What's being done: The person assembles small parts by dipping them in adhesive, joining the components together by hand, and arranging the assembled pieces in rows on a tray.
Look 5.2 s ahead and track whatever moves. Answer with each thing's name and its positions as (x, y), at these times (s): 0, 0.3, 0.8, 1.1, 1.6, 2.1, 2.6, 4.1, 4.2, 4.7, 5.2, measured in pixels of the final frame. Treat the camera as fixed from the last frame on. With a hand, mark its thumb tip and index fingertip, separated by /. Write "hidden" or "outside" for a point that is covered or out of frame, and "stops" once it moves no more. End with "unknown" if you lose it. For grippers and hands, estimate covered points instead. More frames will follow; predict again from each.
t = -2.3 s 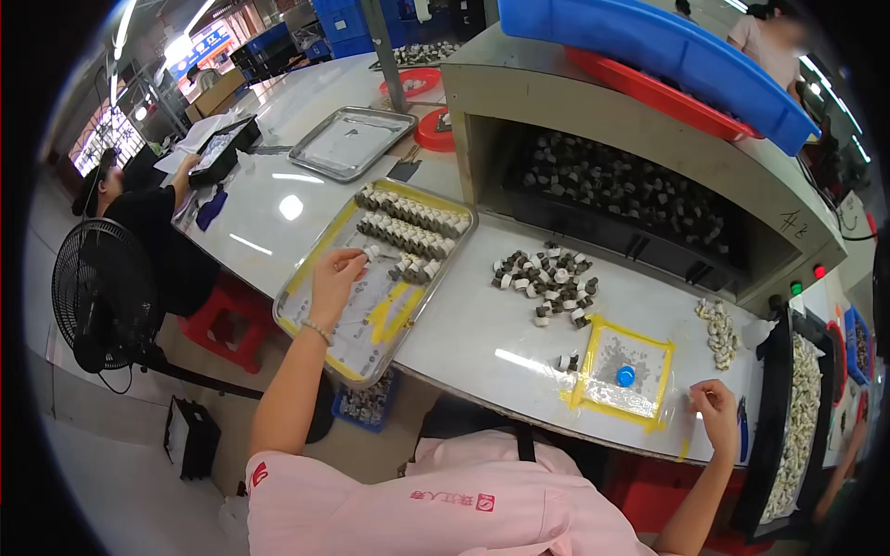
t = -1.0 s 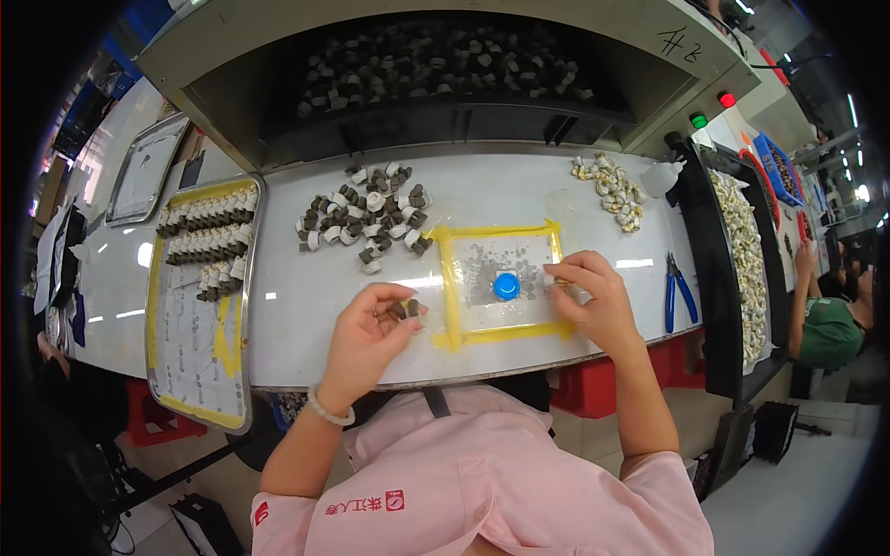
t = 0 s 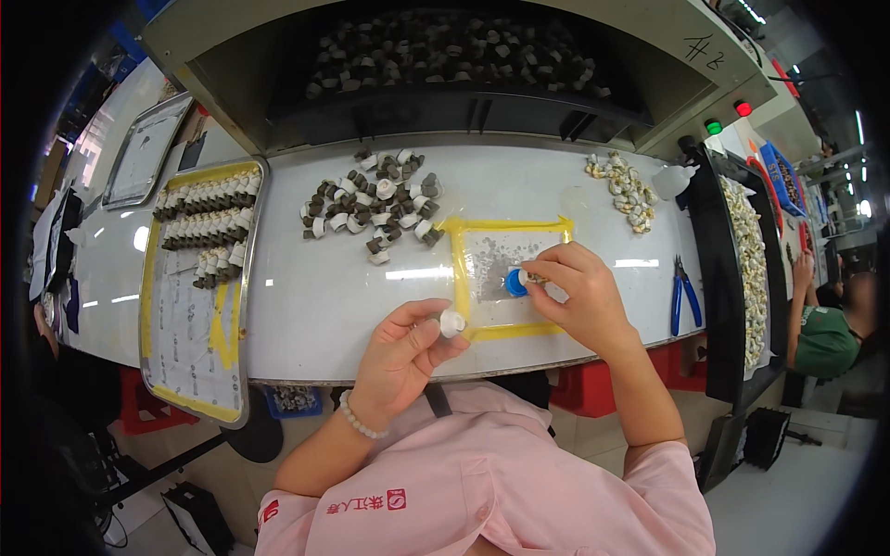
grey and white plastic base: (449, 324) (472, 322) (479, 330) (473, 329) (217, 309) (191, 278) stops
small white and gold part: (528, 278) (524, 288) (491, 324) (489, 325) (226, 289) (198, 263) stops
grey and white plastic base: hidden hidden hidden hidden hidden hidden hidden (451, 320) (460, 320) (467, 327) (417, 326)
small white and gold part: hidden hidden hidden hidden (647, 218) (598, 252) (592, 263) (517, 289) (512, 301) (481, 326) (438, 328)
left hand: (427, 326)/(442, 307) (453, 330)/(458, 308) (464, 339)/(468, 319) (462, 339)/(464, 318) (222, 320)/(208, 307) (196, 281)/(188, 274) (321, 288)/(305, 253) (449, 336)/(449, 306) (457, 335)/(456, 306) (465, 344)/(463, 319) (415, 342)/(417, 314)
right hand: (537, 286)/(530, 270) (532, 297)/(522, 278) (503, 336)/(490, 310) (498, 340)/(487, 317) (645, 223)/(658, 220) (610, 260)/(607, 242) (593, 273)/(592, 256) (525, 304)/(517, 282) (515, 317)/(507, 290) (492, 342)/(479, 317) (547, 285)/(547, 266)

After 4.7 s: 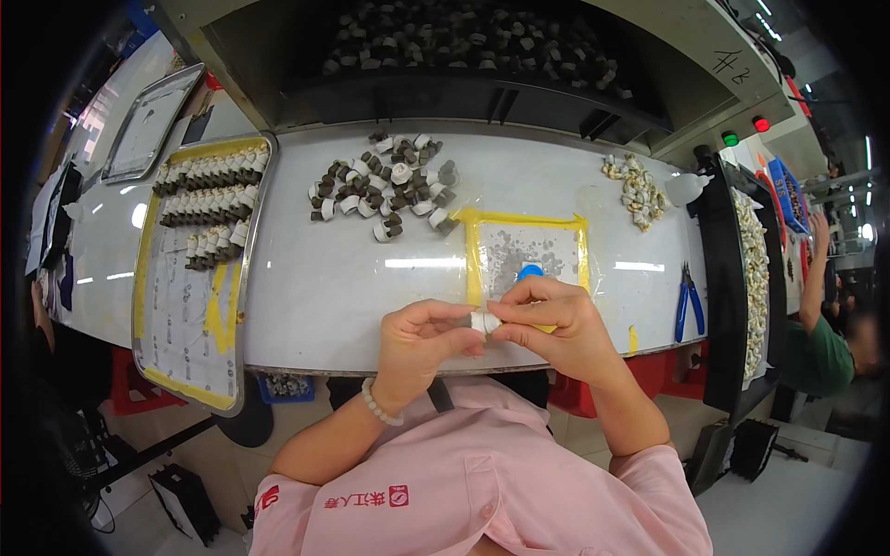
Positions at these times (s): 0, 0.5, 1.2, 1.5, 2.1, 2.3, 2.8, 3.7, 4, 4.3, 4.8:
grey and white plastic base: (474, 321) (423, 317) (176, 255) (185, 253) hidden hidden hidden hidden hidden hidden hidden
small white and gold part: (491, 321) (445, 320) (185, 244) (187, 239) hidden hidden hidden hidden hidden hidden hidden
grey and white plastic base: (387, 229) (387, 229) (387, 229) (387, 229) (395, 231) (390, 248) (446, 303) (480, 311) (479, 316) (454, 306) (159, 289)
small white and gold part: hidden hidden (611, 240) (611, 242) (573, 273) (547, 278) (538, 276) (500, 306) (495, 312) (472, 304) (171, 276)
left hand: (472, 338)/(470, 312) (420, 334)/(423, 305) (182, 260)/(173, 253) (185, 261)/(180, 255) (403, 244)/(388, 225) (402, 255)/(394, 243) (423, 306)/(444, 281) (466, 318)/(475, 295) (468, 323)/(477, 302) (438, 319)/(441, 294) (172, 284)/(163, 278)
right hand: (501, 338)/(490, 311) (558, 283)/(558, 263) (613, 250)/(615, 236) (614, 251)/(616, 235) (579, 283)/(579, 264) (552, 287)/(549, 270) (545, 287)/(540, 273) (508, 319)/(497, 292) (501, 327)/(493, 300) (546, 278)/(541, 261) (633, 207)/(631, 198)

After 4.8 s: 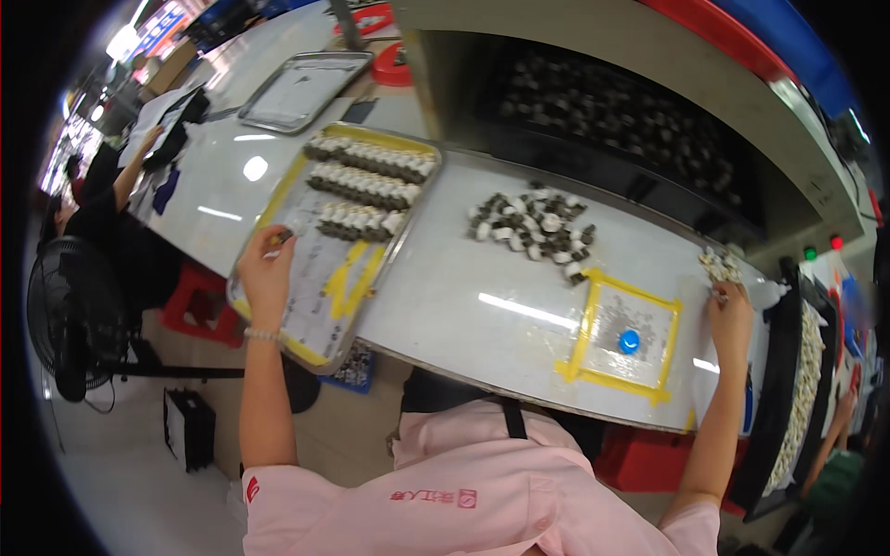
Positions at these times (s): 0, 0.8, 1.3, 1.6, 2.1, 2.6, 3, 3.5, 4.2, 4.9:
grey and white plastic base: (278, 240) (302, 222) hidden hidden hidden hidden hidden hidden hidden hidden
small white and gold part: (293, 234) (310, 208) hidden hidden hidden hidden hidden hidden hidden hidden
grey and white plastic base: hidden hidden hidden (475, 246) (544, 334) (563, 345) (584, 351) (585, 359) (396, 269) (300, 218)
small white and gold part: (719, 289) (691, 314) (685, 326) (659, 338) (627, 336) (629, 338) (617, 352) (600, 357) (414, 255) (309, 206)
left hand: (292, 241)/(284, 232) (302, 235)/(299, 216) (476, 262)/(477, 227) (481, 259)/(479, 239) (543, 348)/(550, 317) (556, 354)/(565, 331) (569, 356)/(580, 340) (572, 361)/(584, 348) (394, 282)/(384, 260) (307, 227)/(296, 213)
right hand: (716, 298)/(717, 289) (696, 328)/(697, 309) (682, 332)/(686, 319) (661, 346)/(664, 330) (630, 347)/(629, 334) (632, 348)/(632, 332) (616, 364)/(616, 341) (600, 372)/(600, 348) (706, 336)/(714, 332) (691, 341)/(699, 326)

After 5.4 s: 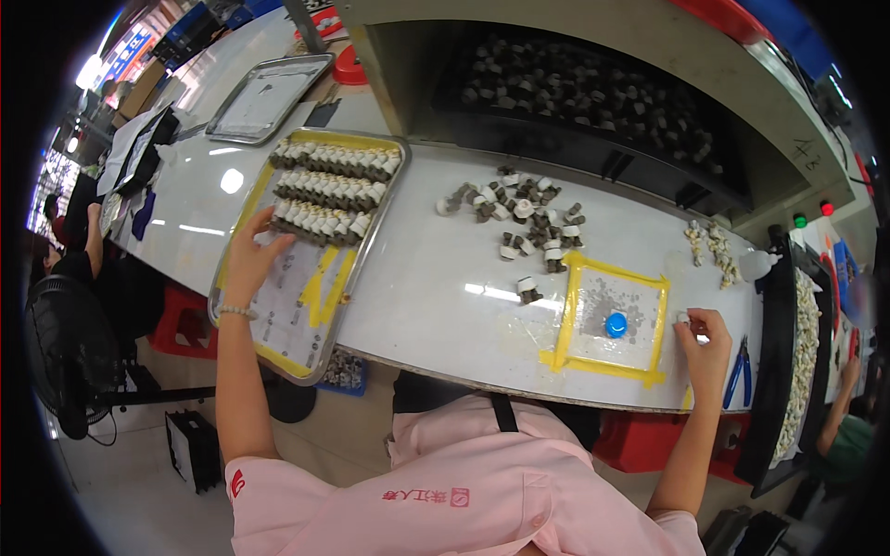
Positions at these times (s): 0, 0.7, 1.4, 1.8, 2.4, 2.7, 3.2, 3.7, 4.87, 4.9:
grey and white plastic base: (528, 289) (526, 290) (545, 327) (559, 344) (568, 346) (566, 348) (385, 278) (264, 220) hidden hidden
small white and gold part: (684, 318) (682, 319) (618, 324) (621, 324) (586, 345) (581, 347) (406, 265) (273, 210) hidden hidden
small white and gold part: hidden hidden hidden hidden hidden hidden (730, 282) (687, 305) (659, 326) (658, 328)
left hand: (289, 239)/(275, 209) (530, 303)/(526, 284) (525, 314)/(553, 321) (539, 333)/(556, 327) (553, 341)/(563, 333) (552, 347)/(561, 338) (375, 286)/(378, 274) (267, 227)/(261, 215) (517, 260)/(507, 237) (511, 262)/(505, 240)
right hand: (684, 328)/(691, 314) (679, 329)/(685, 314) (623, 336)/(622, 321) (624, 337)/(624, 317) (590, 359)/(587, 333) (582, 361)/(579, 337) (722, 283)/(732, 279) (689, 314)/(687, 301) (661, 338)/(664, 322) (659, 339)/(662, 323)

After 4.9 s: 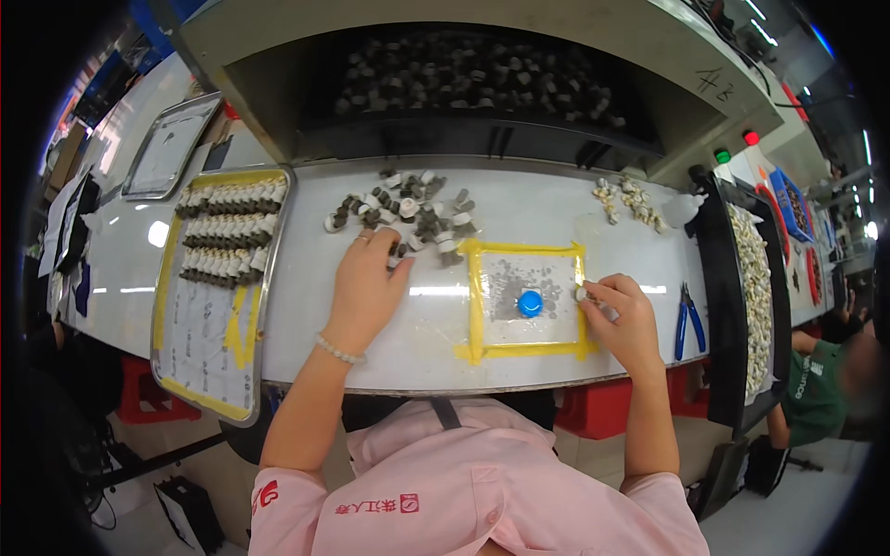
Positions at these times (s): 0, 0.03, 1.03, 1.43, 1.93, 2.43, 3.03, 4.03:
grey and white plastic base: (396, 254) (395, 254) (461, 331) (481, 333) (487, 340) (392, 317) (171, 243) hidden
small white and gold part: (584, 293) (583, 295) (540, 301) (514, 327) (500, 338) (409, 304) (179, 230) hidden
small white and gold part: hidden hidden hidden hidden hidden (610, 210) (609, 247) (588, 267)
left hand: (416, 259)/(401, 238) (411, 262)/(400, 241) (441, 345)/(449, 317) (467, 345)/(473, 320) (473, 349)/(478, 328) (388, 330)/(376, 306) (178, 244)/(172, 236) (343, 239)/(338, 214)
right hand: (589, 305)/(589, 288) (586, 306)/(586, 289) (549, 312)/(543, 294) (520, 339)/(512, 316) (507, 351)/(497, 325) (610, 226)/(616, 215) (620, 254)/(618, 233) (594, 282)/(590, 265)

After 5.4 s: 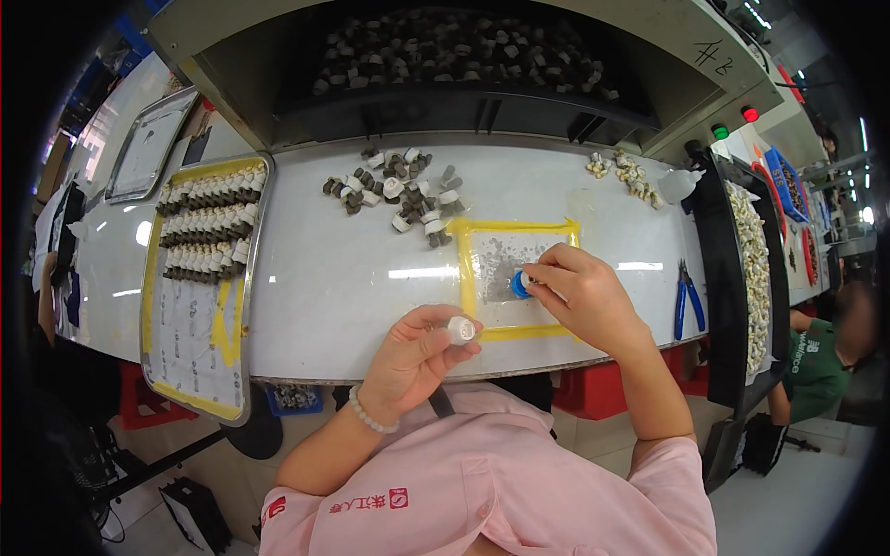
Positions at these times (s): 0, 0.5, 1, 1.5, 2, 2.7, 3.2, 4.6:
grey and white plastic base: (459, 329) (479, 323) (486, 328) (392, 311) (140, 268) (170, 229) hidden hidden
small white and gold part: (528, 279) (518, 305) (499, 322) (413, 303) (147, 252) (178, 216) hidden hidden
grey and white plastic base: (332, 186) (332, 186) (332, 186) (332, 186) (332, 186) (332, 186) (358, 194) (456, 317)
small white and gold part: hidden hidden hidden (593, 168) (595, 186) (591, 247) (579, 274) (528, 288)
left hand: (436, 331)/(454, 307) (461, 327)/(471, 305) (471, 335)/(478, 312) (384, 326)/(384, 302) (150, 266)/(142, 260) (186, 226)/(180, 211) (356, 216)/(352, 195) (449, 337)/(453, 303)
right hand: (536, 290)/(530, 274) (522, 319)/(515, 292) (505, 339)/(495, 312) (591, 181)/(592, 171) (604, 193)/(599, 180) (599, 257)/(598, 241) (580, 287)/(580, 268) (533, 303)/(529, 279)

